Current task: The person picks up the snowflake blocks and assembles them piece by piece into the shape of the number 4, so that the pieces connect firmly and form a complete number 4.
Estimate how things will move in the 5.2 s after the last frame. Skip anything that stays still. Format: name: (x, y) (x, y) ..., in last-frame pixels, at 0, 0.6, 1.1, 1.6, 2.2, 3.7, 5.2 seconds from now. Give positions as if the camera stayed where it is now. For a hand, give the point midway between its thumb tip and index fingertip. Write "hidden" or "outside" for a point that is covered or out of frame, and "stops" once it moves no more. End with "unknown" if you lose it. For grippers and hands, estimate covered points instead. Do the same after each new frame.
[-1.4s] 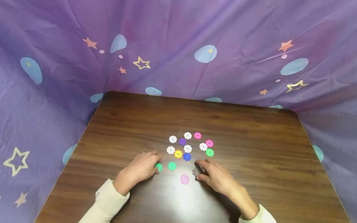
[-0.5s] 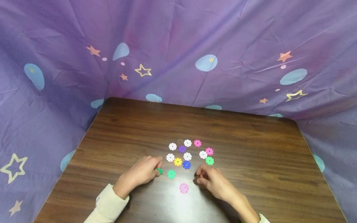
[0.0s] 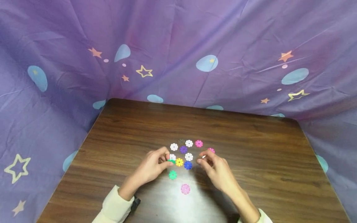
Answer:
green snowflake block: (171, 162) (175, 151) (179, 150) (182, 149) (184, 150) (184, 150) (176, 151)
dark brown snowflake block: (200, 159) (199, 148) (197, 145) (193, 144) (191, 146) (190, 148) (182, 148)
left hand: (176, 161) (180, 153) (186, 151) (191, 149) (193, 151) (192, 151) (186, 151)
right hand: (203, 158) (204, 146) (202, 142) (199, 143) (197, 145) (196, 146) (195, 170)

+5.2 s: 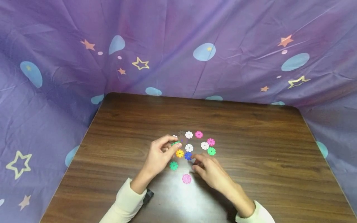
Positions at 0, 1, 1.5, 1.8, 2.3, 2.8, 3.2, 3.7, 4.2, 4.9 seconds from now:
dark brown snowflake block: (182, 141) (185, 143) (184, 142) (184, 142) (185, 142) (186, 143) stops
pink snowflake block: (186, 178) (188, 178) (186, 183) (188, 181) (193, 171) (198, 156) (201, 145) (200, 143) (197, 142) (195, 141)
right hand: (196, 161) (196, 174) (192, 174) (193, 180) (196, 165) (200, 155) (204, 144) (204, 141) (200, 141) (202, 139)

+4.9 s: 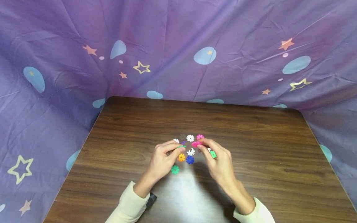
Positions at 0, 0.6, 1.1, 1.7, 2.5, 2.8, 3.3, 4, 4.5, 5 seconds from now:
green snowflake block: (182, 147) (181, 147) (179, 149) (174, 151) (173, 152) (173, 152) (171, 149) stops
dark brown snowflake block: (189, 146) (188, 147) (186, 146) (180, 147) (180, 148) (180, 148) hidden hidden hidden hidden
pink snowflake block: (196, 144) (195, 146) (193, 146) (188, 146) (189, 146) (189, 147) (186, 146) stops
blue snowflake block: (190, 160) (190, 160) (190, 160) (190, 160) (190, 160) (190, 160) (191, 163) (196, 151) (201, 145) (201, 143)
right hand: (203, 142) (201, 144) (201, 146) (203, 145) (198, 160) (196, 160) (197, 162) (202, 149) (206, 144) (207, 142)

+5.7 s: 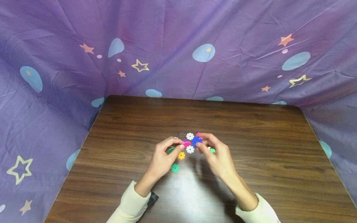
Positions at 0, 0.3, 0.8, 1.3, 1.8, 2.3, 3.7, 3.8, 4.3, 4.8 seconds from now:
pink snowflake block: (186, 144) (187, 145) (185, 145) (184, 144) (181, 144) (177, 143) (178, 144) stops
blue snowflake block: (197, 142) (195, 142) (193, 143) (191, 143) (188, 143) (183, 142) (185, 142) stops
light green snowflake block: (213, 151) (213, 151) (213, 151) (213, 151) (213, 151) (213, 151) (213, 151) (212, 152) (210, 156) (205, 155)
right hand: (202, 139) (200, 139) (198, 141) (196, 141) (198, 141) (213, 140) (218, 150) (217, 151) (215, 155) (210, 152)

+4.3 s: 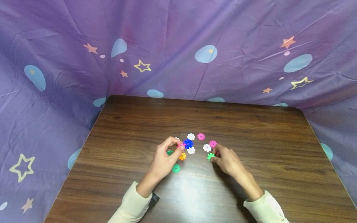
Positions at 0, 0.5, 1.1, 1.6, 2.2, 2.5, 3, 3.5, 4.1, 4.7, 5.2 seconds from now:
light green snowflake block: (211, 157) (206, 155) (205, 148) (205, 143) (204, 143) (202, 142) (199, 143) (196, 142) (194, 141) (193, 138) (188, 136)
right hand: (216, 156) (212, 153) (211, 144) (209, 143) (209, 142) (208, 141) (205, 142) (203, 141) (201, 138) (207, 135) (216, 137)

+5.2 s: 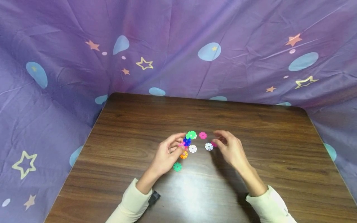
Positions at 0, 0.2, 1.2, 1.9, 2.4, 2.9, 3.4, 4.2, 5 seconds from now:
blue snowflake block: (187, 142) (186, 142) (183, 142) (184, 144) (185, 145) (185, 145) (186, 145) (187, 146) (188, 150)
light green snowflake block: (191, 135) (190, 135) (186, 135) (188, 140) (189, 140) (189, 140) (191, 141) stops
pink snowflake block: (215, 144) (215, 144) (216, 146) (212, 144) (209, 139) (207, 136) (203, 135) (199, 136) (199, 138)
left hand: (190, 140) (189, 141) (188, 142) (193, 144) (194, 145) stops
right hand: (218, 136) (220, 138) (219, 146) (216, 141) (214, 138) (214, 134) (209, 133) (205, 135) (204, 136)

